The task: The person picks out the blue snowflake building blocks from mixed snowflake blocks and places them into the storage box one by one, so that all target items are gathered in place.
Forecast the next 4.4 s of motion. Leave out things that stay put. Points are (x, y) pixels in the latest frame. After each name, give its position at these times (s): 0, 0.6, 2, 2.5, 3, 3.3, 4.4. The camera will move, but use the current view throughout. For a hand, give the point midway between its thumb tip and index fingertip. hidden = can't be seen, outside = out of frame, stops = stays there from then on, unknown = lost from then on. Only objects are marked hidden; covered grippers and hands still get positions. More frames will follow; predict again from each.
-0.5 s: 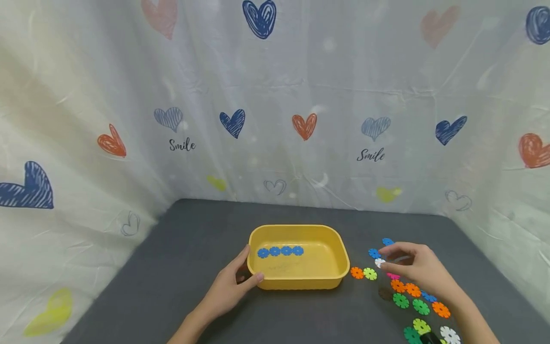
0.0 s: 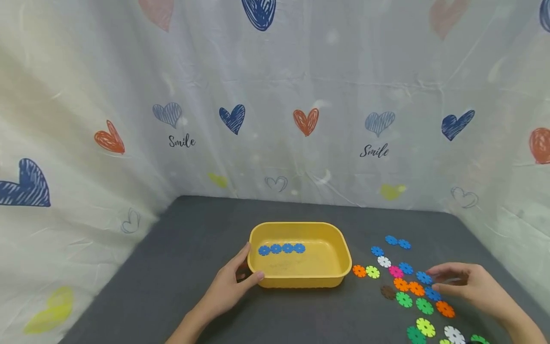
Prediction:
right hand: (428, 282) (434, 291) (433, 294) (429, 296) stops

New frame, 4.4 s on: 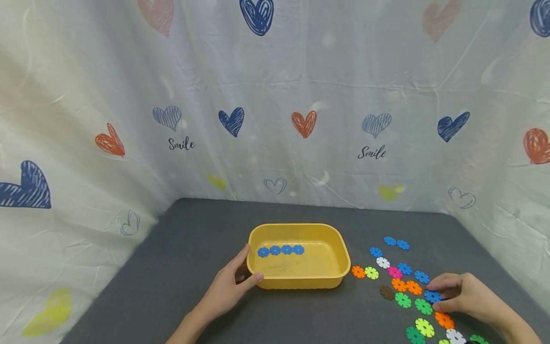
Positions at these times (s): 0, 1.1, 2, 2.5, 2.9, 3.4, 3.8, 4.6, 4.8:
blue snowflake block: (433, 296) (433, 285) (431, 281) (419, 275) (411, 273) (397, 274) (391, 277) (367, 265) (359, 256)
right hand: (430, 298) (428, 289) (421, 283) (411, 278) (402, 273) (391, 276) (384, 280) (363, 267) (354, 259)

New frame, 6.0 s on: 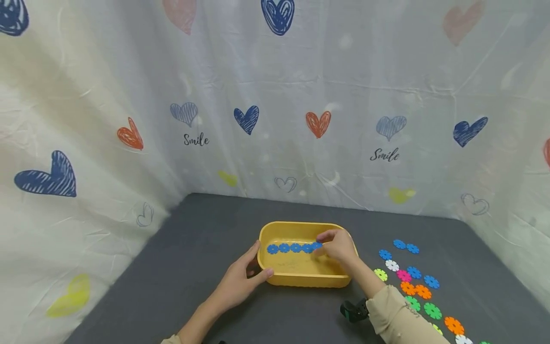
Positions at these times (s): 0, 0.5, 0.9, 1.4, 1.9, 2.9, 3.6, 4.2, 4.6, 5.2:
right hand: (315, 247) (318, 251) (317, 251) (317, 251) (316, 250) (312, 238) (369, 231) (409, 255) (428, 272) (430, 280)

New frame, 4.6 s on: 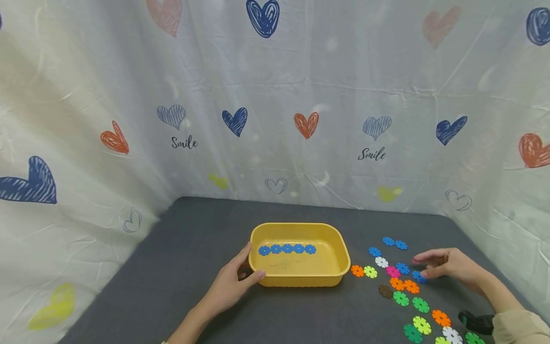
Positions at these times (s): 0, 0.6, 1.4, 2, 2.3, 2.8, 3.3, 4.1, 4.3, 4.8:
right hand: (417, 267) (418, 275) (417, 274) (416, 274) (417, 275) (415, 275) (416, 278) (418, 278) (419, 277) (418, 273)

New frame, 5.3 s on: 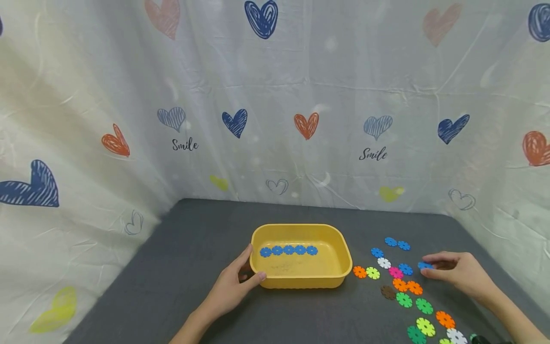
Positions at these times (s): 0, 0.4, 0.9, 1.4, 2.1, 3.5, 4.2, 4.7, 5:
blue snowflake block: (426, 266) (417, 264) (403, 265) (392, 267) (378, 267) (318, 258) (297, 254) (277, 251) (272, 255)
right hand: (420, 268) (412, 266) (399, 266) (388, 267) (374, 267) (313, 259) (292, 255) (274, 254) (269, 256)

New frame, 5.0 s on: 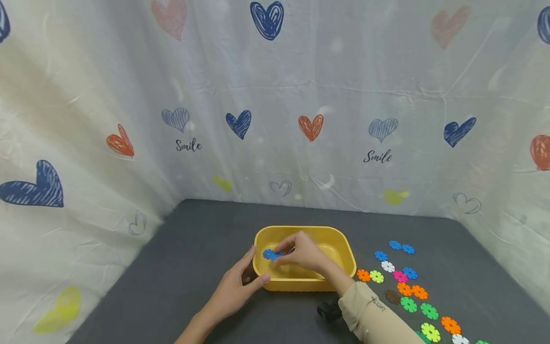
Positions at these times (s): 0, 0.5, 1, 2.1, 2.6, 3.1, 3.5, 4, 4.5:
blue snowflake block: (276, 257) (271, 263) stops
right hand: (272, 259) (268, 263) (269, 266) (268, 265) (269, 265) (269, 264) (283, 250) (347, 230) (394, 237)

